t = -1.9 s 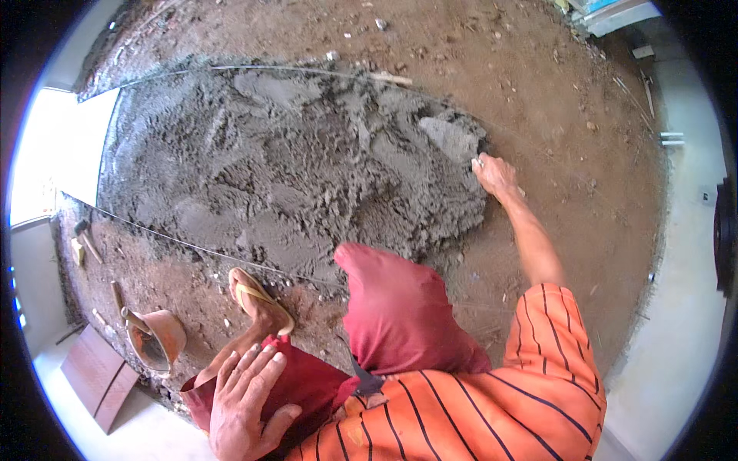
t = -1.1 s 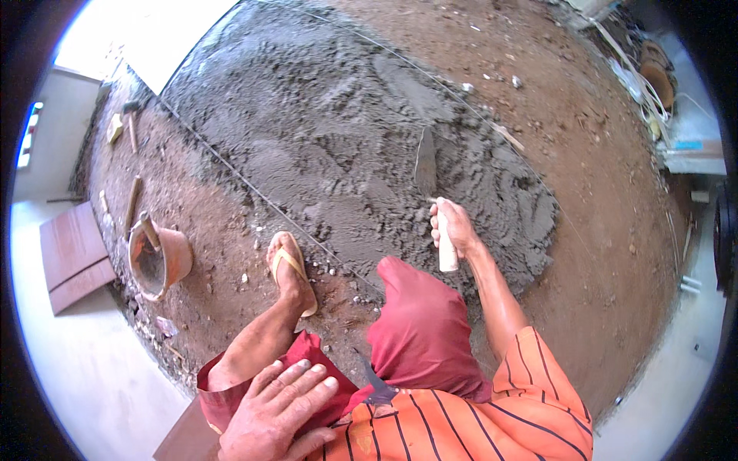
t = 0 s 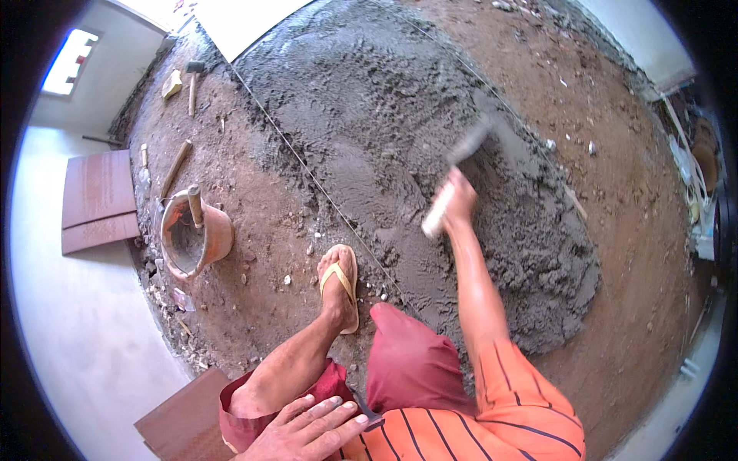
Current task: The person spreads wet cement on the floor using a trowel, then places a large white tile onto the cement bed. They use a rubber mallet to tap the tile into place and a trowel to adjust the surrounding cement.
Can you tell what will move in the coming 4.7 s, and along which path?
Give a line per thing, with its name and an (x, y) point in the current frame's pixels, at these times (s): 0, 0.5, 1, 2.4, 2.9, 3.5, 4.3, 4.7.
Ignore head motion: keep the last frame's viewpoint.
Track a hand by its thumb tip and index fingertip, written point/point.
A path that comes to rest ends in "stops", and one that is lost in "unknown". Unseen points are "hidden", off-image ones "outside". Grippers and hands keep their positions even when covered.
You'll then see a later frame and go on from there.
steel trowel with pale wooden handle: (459, 165) (421, 187) (398, 70) (511, 195) (511, 87) (483, 148) (512, 188) (549, 184)
left hand: outside/(364, 417) outside/(356, 414) (336, 460)/(347, 402) outside/(401, 439) outside/(397, 435) outside/(378, 424) outside/(402, 439) outside/(421, 434)
right hand: (455, 169)/(450, 181) (422, 202)/(420, 211) (390, 70)/(385, 80) (528, 201)/(538, 210) (511, 116)/(519, 110) (507, 172)/(509, 164) (526, 215)/(536, 215) (555, 208)/(564, 211)

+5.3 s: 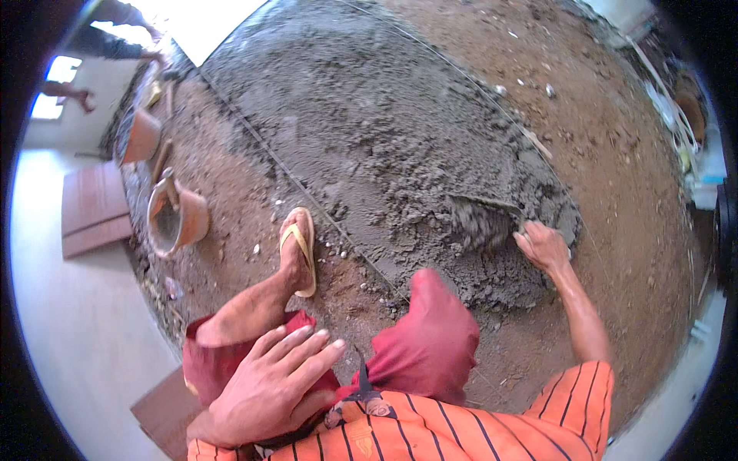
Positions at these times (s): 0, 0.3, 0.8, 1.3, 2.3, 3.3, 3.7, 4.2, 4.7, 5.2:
steel trowel with pale wooden handle: (498, 211) (495, 182) (289, 107) (296, 106) (387, 112) (385, 113) (467, 182) (487, 224) (506, 159) (516, 185)
left hand: (334, 399)/(341, 346) (386, 395)/(413, 344) (225, 321)/(262, 281) (158, 285)/(192, 241) (146, 236)/(178, 207) (207, 343)/(240, 301) (223, 342)/(251, 298) (297, 376)/(337, 331) (314, 378)/(353, 333) (272, 366)/(321, 318)
right hand: (519, 234)/(527, 229) (500, 206)/(508, 205) (284, 112)/(285, 120) (296, 117)/(297, 123) (387, 116)/(378, 124) (379, 117)/(371, 128) (463, 187)/(454, 195) (496, 249)/(509, 250) (512, 178)/(521, 187) (526, 210)/(535, 223)

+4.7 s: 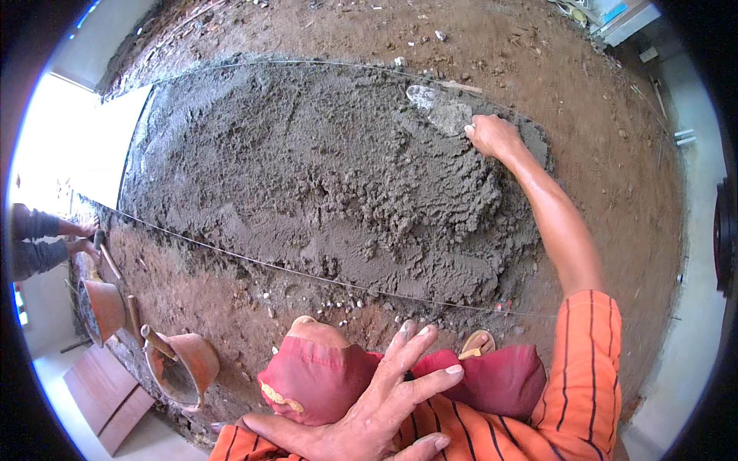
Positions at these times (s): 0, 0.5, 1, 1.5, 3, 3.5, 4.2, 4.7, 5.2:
steel trowel with pale wooden handle: (450, 115) (473, 132) (363, 123) (382, 184) (488, 75) (473, 128) (433, 114) (401, 149) (302, 196)
left hand: (442, 442)/(456, 376) outside/(412, 387) outside/(430, 397) (447, 452)/(464, 414) (431, 428)/(386, 333) (513, 417)/(427, 375) (476, 338)/(474, 278) (419, 353)/(425, 321) (403, 362)/(394, 349)
right hand: (467, 128)/(479, 131) (497, 148)/(511, 155) (370, 130)/(364, 142) (390, 205)/(388, 216) (499, 111)/(506, 112) (500, 143)/(500, 132) (466, 132)/(465, 118) (437, 166)/(438, 157) (308, 202)/(316, 210)

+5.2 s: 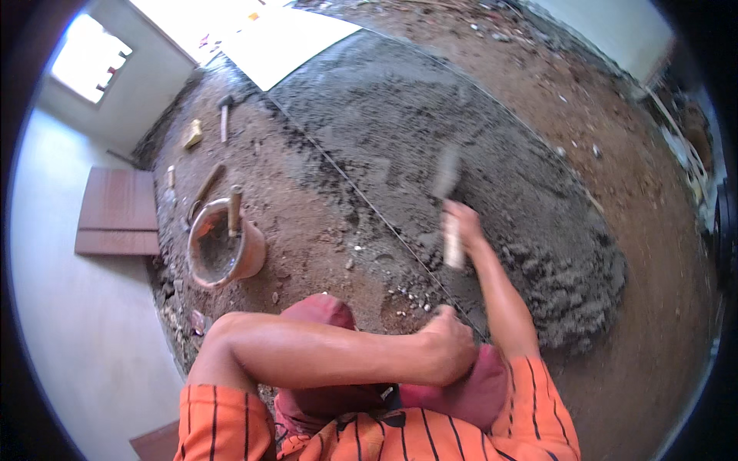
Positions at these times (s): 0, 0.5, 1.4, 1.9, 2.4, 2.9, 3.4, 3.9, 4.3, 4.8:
steel trowel with pale wooden handle: (447, 196) (491, 257) (594, 330) (535, 364) (485, 292) (519, 346) (564, 294) (653, 332) (553, 290) (530, 255)
left hand: (453, 364)/(449, 352) (447, 382)/(467, 364) (482, 380)/(500, 360) (514, 326)/(532, 296) (536, 311)/(558, 280) (568, 299)/(582, 268) (563, 289)/(577, 254) (501, 365)/(512, 349) (511, 345)/(515, 334) (509, 341)/(523, 317)
right hand: (449, 204)/(450, 214) (494, 263)/(488, 272) (594, 347)/(589, 361) (526, 379)/(526, 386) (488, 317)/(492, 325) (516, 338)/(511, 347) (552, 320)/(557, 324) (627, 350)/(620, 345) (491, 320)/(491, 320) (455, 290)/(459, 284)

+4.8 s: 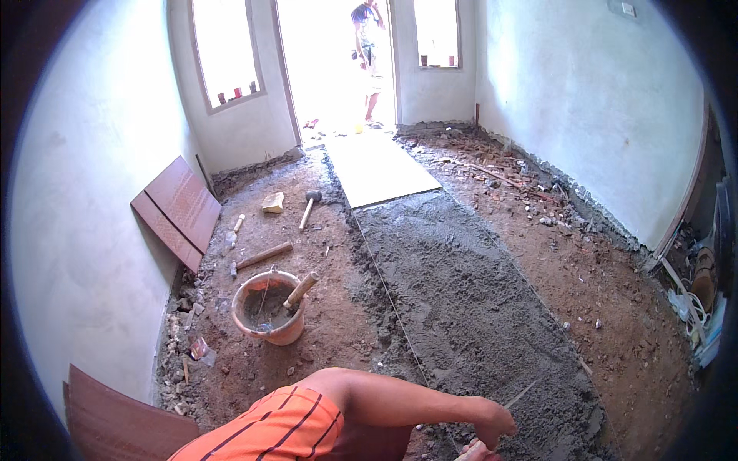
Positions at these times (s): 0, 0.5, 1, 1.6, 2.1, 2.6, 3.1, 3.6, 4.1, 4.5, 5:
steel trowel with pale wooden handle: (515, 400) (436, 372) (357, 334) (324, 316) (310, 276) (367, 367) (359, 348) (360, 273) (325, 229) (335, 239) (340, 160)
orange bucket with a wooden-handled tool inside: (269, 308) (269, 308) (269, 308) (269, 308) (269, 308) (272, 299) (272, 298) (279, 221) (259, 207) stops
left hand: (485, 449)/(500, 436) (499, 437)/(515, 424) (392, 401)/(392, 373) (140, 433)/(138, 440) (176, 372)/(178, 372) (260, 277)/(263, 286) (250, 271)/(249, 269) (254, 190)/(258, 194) (252, 190)/(253, 193) (252, 179)/(251, 175) (314, 168)/(318, 163)
right hand: (445, 417)/(450, 415) (429, 400)/(438, 392) (397, 436)/(413, 421) outside (350, 380)/(361, 384) (373, 440)/(395, 431) (332, 414)/(346, 421) (340, 359)/(365, 370) (321, 307)/(329, 317) (324, 302)/(337, 304) (381, 173)/(384, 175)

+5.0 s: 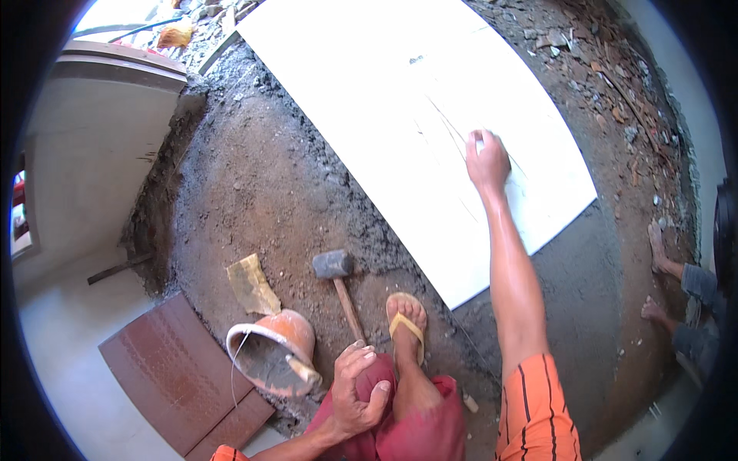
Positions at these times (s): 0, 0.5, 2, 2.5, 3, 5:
long thin stick: (505, 156) (457, 54) (343, 132) (359, 160) (353, 170) (364, 148)
left hand: (382, 384)/(371, 357) (358, 327)/(341, 299) (343, 189)/(343, 187) (371, 182)/(366, 180) (361, 182)/(357, 176) (406, 130)/(409, 132)
right hand: (472, 141)/(477, 138) (494, 115)/(497, 114) (362, 115)/(357, 113) (346, 96)/(344, 102) (325, 112)/(325, 116) (473, 41)/(472, 39)

